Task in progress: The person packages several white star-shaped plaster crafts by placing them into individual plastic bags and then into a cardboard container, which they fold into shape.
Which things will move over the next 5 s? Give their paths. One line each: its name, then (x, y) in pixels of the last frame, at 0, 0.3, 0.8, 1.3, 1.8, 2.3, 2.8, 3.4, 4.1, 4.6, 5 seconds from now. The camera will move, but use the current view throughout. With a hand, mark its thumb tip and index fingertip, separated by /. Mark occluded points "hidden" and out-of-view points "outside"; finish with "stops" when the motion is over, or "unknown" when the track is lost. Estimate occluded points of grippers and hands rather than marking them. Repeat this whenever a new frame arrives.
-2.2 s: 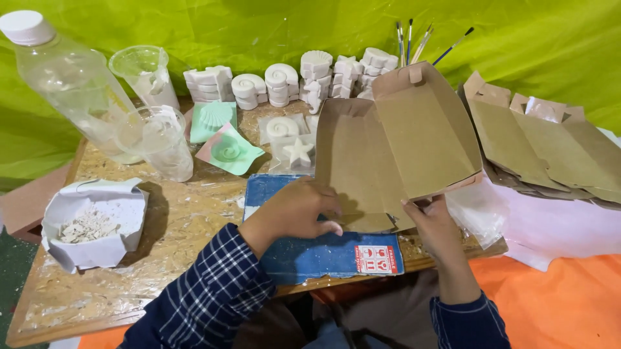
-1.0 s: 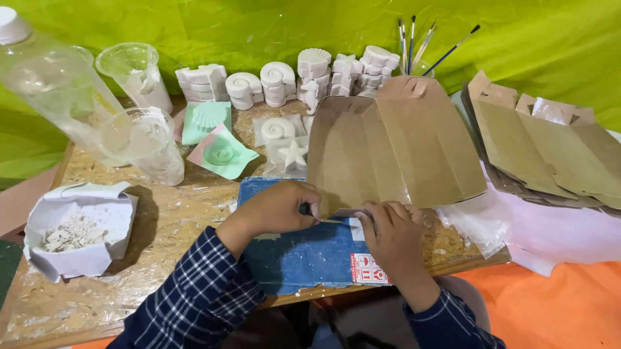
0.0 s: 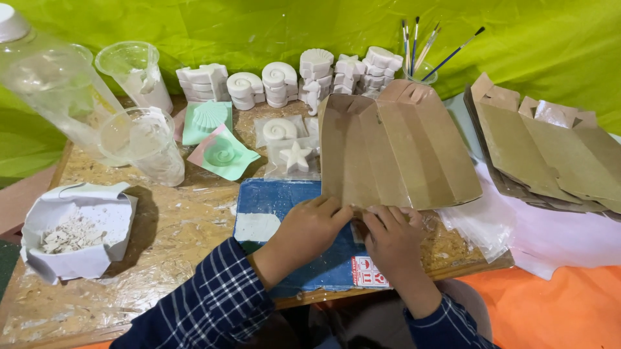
brown cardboard clamshell box: (393, 150) (394, 150) (396, 151) (386, 154) (389, 158) (385, 157) (385, 157) (354, 198) (262, 184) (308, 186) (310, 184)
left hand: (338, 216)/(345, 210) (345, 216)/(348, 211) (343, 214)/(347, 218) (327, 209)/(333, 207) (350, 216)/(344, 213) (347, 215)/(345, 212) (346, 206)/(344, 204) (256, 146)/(266, 115) (223, 151)/(206, 132) (261, 149)/(240, 129) (261, 141)/(230, 124)
right hand: (371, 225)/(363, 216) (372, 225)/(363, 216) (369, 223)/(364, 210) (386, 243)/(398, 217) (376, 220)/(385, 220) (374, 220)/(362, 214) (368, 227)/(355, 221) (424, 255)/(413, 259) (389, 123)/(386, 110) (365, 135)/(366, 121) (363, 136)/(377, 116)

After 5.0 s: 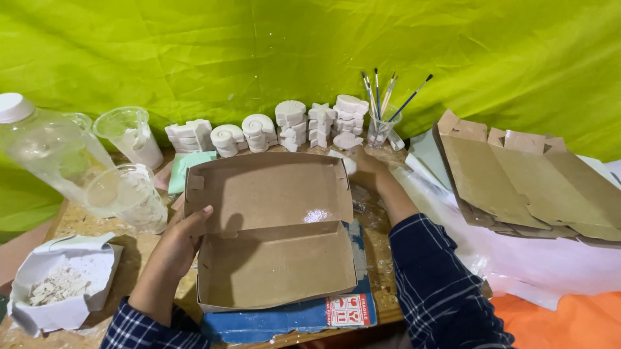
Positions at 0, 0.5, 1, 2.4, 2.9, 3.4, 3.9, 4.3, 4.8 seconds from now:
brown cardboard clamshell box: (274, 230) (278, 229) (273, 229) (237, 221) (237, 221) (233, 222) (233, 220) (236, 225) (230, 227)
bagged white plaster spiral shell: (343, 163) (374, 143) (249, 278) (220, 266) (222, 265) (219, 268) (216, 268) (221, 270) (215, 269)
bagged white plaster sea creature: hidden hidden hidden hidden (311, 158) (275, 241) (267, 247) (280, 244) (274, 246)
left hand: (221, 195)/(201, 178) (220, 199)/(192, 194) (215, 202)/(196, 186) (176, 202)/(166, 196) (175, 207)/(169, 197) (178, 207)/(169, 201) (181, 205)/(171, 199) (170, 215)/(155, 200) (168, 209)/(158, 196)
right hand: (336, 177)/(350, 157) (379, 140)/(373, 133) (239, 283)/(250, 261) (308, 179)/(309, 169) (307, 169)/(307, 154) (283, 253)/(271, 222) (265, 242)/(263, 219) (302, 160)/(298, 144) (280, 186)/(279, 187)

